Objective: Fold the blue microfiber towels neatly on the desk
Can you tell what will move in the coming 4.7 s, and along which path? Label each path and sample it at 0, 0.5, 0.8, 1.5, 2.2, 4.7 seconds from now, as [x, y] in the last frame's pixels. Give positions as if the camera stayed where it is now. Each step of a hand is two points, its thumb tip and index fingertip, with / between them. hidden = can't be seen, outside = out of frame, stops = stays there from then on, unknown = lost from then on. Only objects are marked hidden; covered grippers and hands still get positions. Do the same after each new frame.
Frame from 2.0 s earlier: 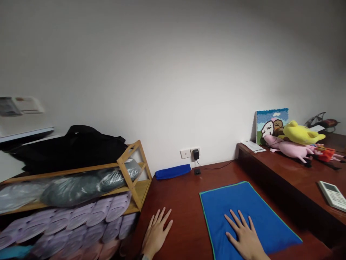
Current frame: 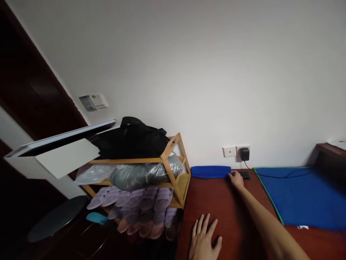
plain royal blue towel: [211, 172] [228, 221] outside hidden hidden outside
left hand: [218, 240]/[217, 219] [215, 234]/[216, 223] outside unknown
right hand: [228, 171]/[229, 173] [254, 241]/[253, 237] outside unknown

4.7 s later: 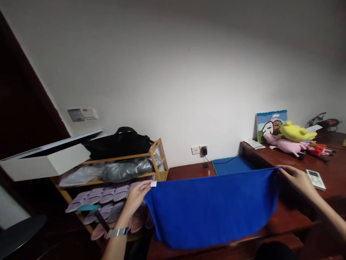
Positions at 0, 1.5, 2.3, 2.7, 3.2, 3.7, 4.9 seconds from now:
plain royal blue towel: [214, 208] [216, 217] [223, 216] [223, 216] [216, 217] [213, 212] [211, 209]
right hand: [277, 170]/[277, 169] [256, 212]/[254, 210] [193, 245]/[192, 233] [193, 244]/[193, 232] [245, 203]/[243, 201] [245, 187]/[244, 184] [251, 185]/[249, 184]

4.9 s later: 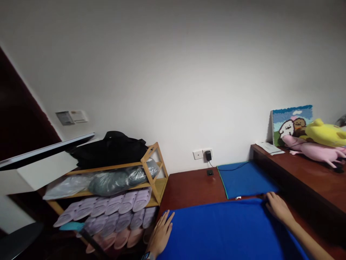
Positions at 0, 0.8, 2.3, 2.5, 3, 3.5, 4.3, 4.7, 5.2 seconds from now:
plain royal blue towel: [218, 233] [221, 237] [224, 239] stops
right hand: [268, 202]/[265, 199] [261, 209]/[259, 199] [259, 205]/[258, 198] [214, 214]/[214, 202] [240, 213]/[239, 202] unknown

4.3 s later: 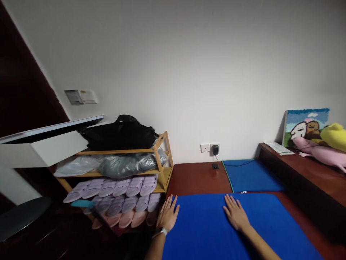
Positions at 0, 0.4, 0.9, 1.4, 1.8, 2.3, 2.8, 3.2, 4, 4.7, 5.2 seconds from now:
right hand: [219, 207]/[220, 196] [271, 203]/[271, 194] [244, 203]/[245, 194] [217, 209]/[217, 198] [274, 207]/[273, 199] [239, 210]/[238, 198] [201, 223]/[203, 209] [278, 220]/[277, 209] [204, 242]/[202, 223] [310, 257]/[296, 243] outside/[293, 240]

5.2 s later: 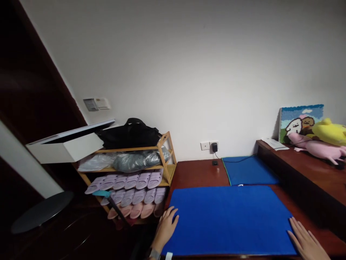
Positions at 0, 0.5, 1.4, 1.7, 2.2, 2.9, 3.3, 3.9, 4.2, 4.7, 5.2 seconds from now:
left hand: [177, 216]/[179, 210] [180, 196]/[179, 189] stops

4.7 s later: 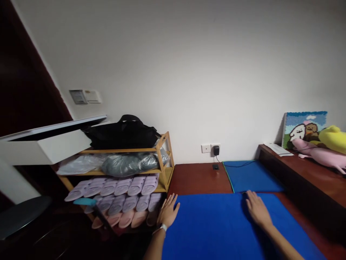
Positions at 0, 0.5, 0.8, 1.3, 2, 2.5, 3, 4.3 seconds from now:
right hand: [247, 201]/[247, 193] [214, 205]/[215, 195] [263, 205]/[263, 197] [256, 200]/[254, 193] [244, 205]/[245, 196] [268, 202]/[267, 196] [195, 209]/[198, 197] [200, 206]/[203, 195]

